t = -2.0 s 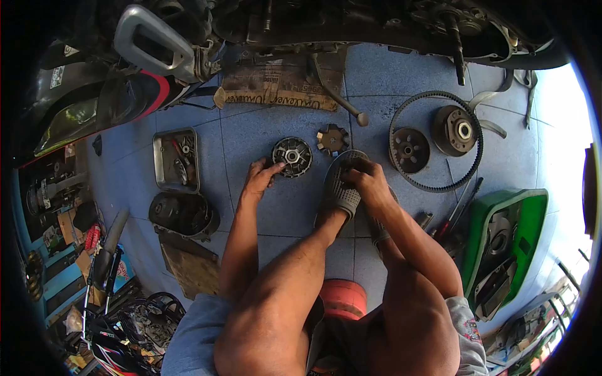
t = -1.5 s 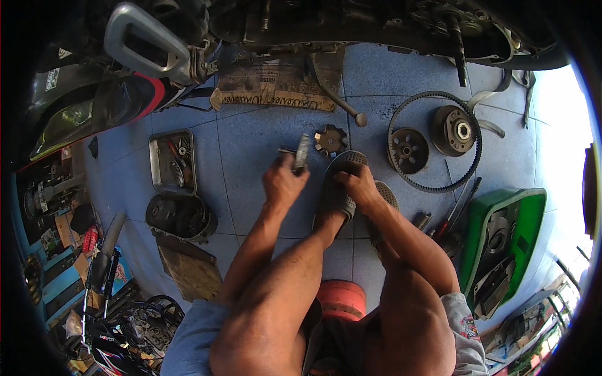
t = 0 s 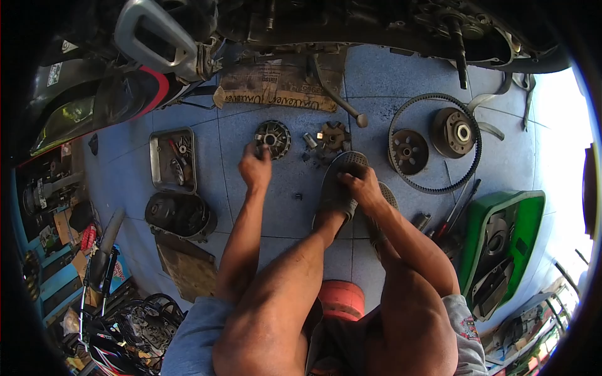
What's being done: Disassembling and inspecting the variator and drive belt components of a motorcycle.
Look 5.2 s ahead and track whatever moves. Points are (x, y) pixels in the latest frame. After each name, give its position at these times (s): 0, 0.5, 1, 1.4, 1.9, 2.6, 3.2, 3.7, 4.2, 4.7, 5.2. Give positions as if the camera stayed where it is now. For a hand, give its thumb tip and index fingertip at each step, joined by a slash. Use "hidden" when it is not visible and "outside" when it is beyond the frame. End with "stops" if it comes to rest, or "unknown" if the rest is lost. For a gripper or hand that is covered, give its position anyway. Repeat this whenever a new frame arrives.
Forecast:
small dark roller weight: (298, 196) (297, 196) (295, 195) (337, 174) (352, 175) (222, 178) (187, 152) hidden hidden hidden hidden
small dark roller weight: (306, 157) (306, 157) (306, 157) (306, 157) (306, 157) (306, 157) (306, 157) (298, 158) (350, 173) (340, 172) (347, 182)
handful of dark roller weights: hidden hidden hidden hidden hidden (357, 171) (355, 170) (352, 169) (370, 182) (373, 181) (367, 184)
left hand: (269, 147)/(262, 146) (310, 163)/(300, 154) (301, 194)/(288, 192) (339, 181)/(335, 156) (347, 186)/(345, 151) (223, 173)/(225, 168) (194, 147)/(194, 145) (315, 167)/(308, 149) (350, 184)/(352, 160) (327, 171)/(344, 156) (347, 199)/(350, 163)
right hand: (341, 175)/(338, 170) (344, 168)/(342, 167) (349, 162)/(348, 161) (347, 174)/(337, 165) (357, 177)/(344, 167) (370, 167)/(359, 163) (367, 158)/(354, 159) (369, 165)/(353, 157) (380, 185)/(360, 158) (370, 190)/(364, 169) (373, 195)/(353, 185)

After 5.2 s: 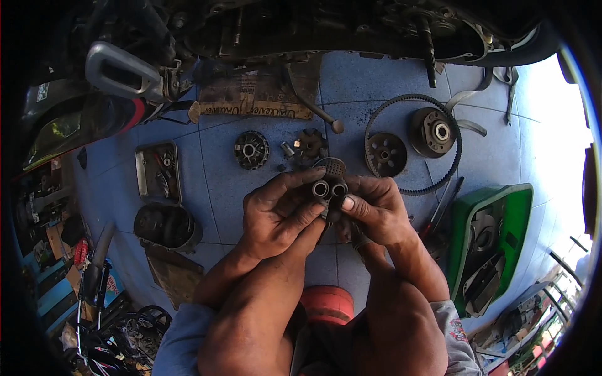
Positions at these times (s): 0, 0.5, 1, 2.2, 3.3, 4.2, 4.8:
small dark roller weight: (321, 189) (322, 196) (321, 194) (296, 180) hidden hidden hidden
left hand: (318, 205)/(319, 170) (316, 206)/(320, 180) (311, 198)/(321, 179) (300, 191)/(301, 158) (299, 182)/(295, 159) (302, 178)/(301, 168) (304, 192)/(299, 177)
right hand: (343, 201)/(326, 192) (329, 213)/(332, 184) (330, 211)/(336, 186) (353, 165)/(323, 178) (352, 170)/(339, 174) (343, 170)/(334, 172) (336, 189)/(328, 172)

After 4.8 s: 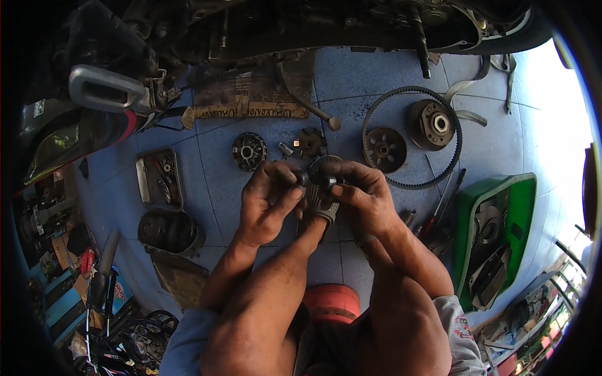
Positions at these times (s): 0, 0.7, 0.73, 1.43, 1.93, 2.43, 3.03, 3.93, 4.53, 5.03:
small dark roller weight: (302, 178) (311, 187) (310, 187) (313, 190) (317, 191) hidden hidden hidden hidden hidden
handful of dark roller weights: (329, 182) (338, 184) (338, 184) (326, 188) (330, 191) (342, 193) (343, 168) (354, 180) (314, 171) (286, 165)
left hand: (300, 193)/(294, 178) (307, 201)/(304, 177) (307, 200)/(304, 177) (306, 199)/(312, 177) (307, 196)/(310, 171) (297, 159)/(295, 146) (326, 148)/(322, 134) (353, 159)/(343, 147) (332, 158)/(342, 167) (270, 152)/(283, 151)
right hand: (333, 189)/(323, 171) (336, 196)/(328, 171) (335, 196)/(328, 171) (325, 194)/(316, 176) (334, 177)/(320, 172) (343, 170)/(327, 175) (364, 153)/(349, 159) (368, 150)/(347, 155) (326, 180)/(325, 170) (347, 191)/(350, 187)

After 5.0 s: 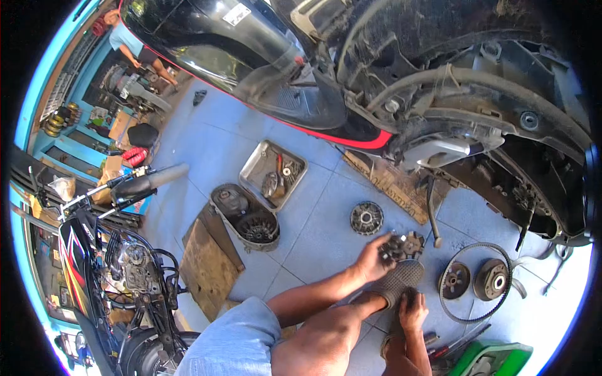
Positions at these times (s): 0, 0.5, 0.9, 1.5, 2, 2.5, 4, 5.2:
star-shaped ramp plate: (411, 244) (411, 244) (411, 244) (411, 244) (411, 245) (407, 212) (375, 212) (375, 212)
handful of dark roller weights: (389, 250) (286, 197) hidden hidden hidden hidden hidden hidden
left hand: (386, 233)/(395, 239) (276, 187)/(285, 186) (313, 211)/(322, 215) (357, 240)/(357, 244) (402, 239)/(404, 227) (401, 215)/(401, 206) (350, 207)/(347, 203) (349, 212)/(334, 206)

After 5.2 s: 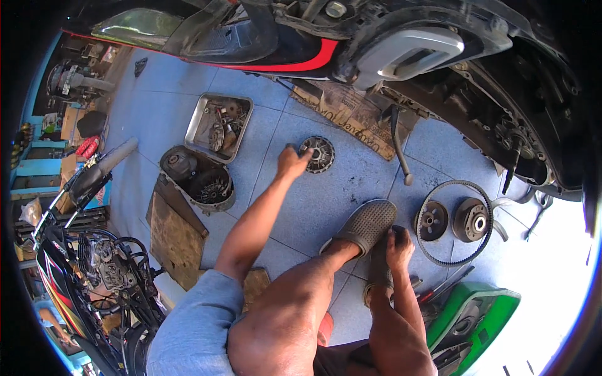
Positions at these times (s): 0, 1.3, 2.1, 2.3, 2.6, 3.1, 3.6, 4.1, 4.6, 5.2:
round variator pulley: (317, 154) (215, 116) (286, 156) (286, 156) (286, 156) (286, 156) (286, 156) hidden hidden hidden
metal parts tray: (218, 127) (218, 121) (311, 161) (315, 162) stops
brown clutch bell: (432, 221) (432, 221) (464, 222) (392, 201) (291, 159) (294, 139) (303, 140) stops
wooden-handled paintbrush: hidden hidden (334, 174) (334, 174) (334, 174) (333, 169) (348, 187) (366, 206) (441, 213) (389, 184)
red-handled pliers: (226, 118) (226, 118) (226, 118) (226, 118) (226, 118) (270, 135) (332, 162) (349, 188) hidden hidden
left hand: (308, 149)/(290, 145) (247, 141)/(233, 140) (357, 198)/(350, 186) (369, 200)/(372, 196) (287, 162)/(282, 160) (286, 144)/(291, 146) (332, 182)/(331, 179) (348, 204)/(344, 196) (290, 145)/(277, 146) (374, 190)/(378, 189)
right hand: (392, 230)/(395, 229) (446, 227)/(452, 225) (472, 234)/(477, 232) (415, 218)/(412, 215) (349, 192)/(355, 186) (344, 192)/(350, 184) (370, 212)/(374, 204) (360, 216)/(377, 202) (440, 233)/(442, 225) (386, 244)/(396, 223)

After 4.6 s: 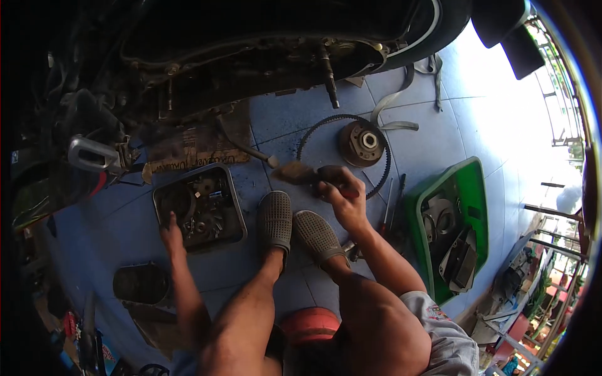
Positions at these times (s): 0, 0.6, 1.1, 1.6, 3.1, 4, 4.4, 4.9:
black toothed drive belt: (343, 158) (343, 158) (348, 160) (425, 174) (266, 178) (248, 251) (240, 222) (225, 123)
wooden-handled paintbrush: (303, 174) (249, 187) (249, 190) (304, 163) (316, 188) stops
left hand: (177, 211)/(172, 219) (245, 199)/(251, 194) (250, 197)/(253, 191) (322, 172)/(309, 162) unknown
right hand: (322, 187)/(321, 179) (286, 232)/(274, 213) (389, 175)/(388, 173) (482, 202)/(482, 188) unknown

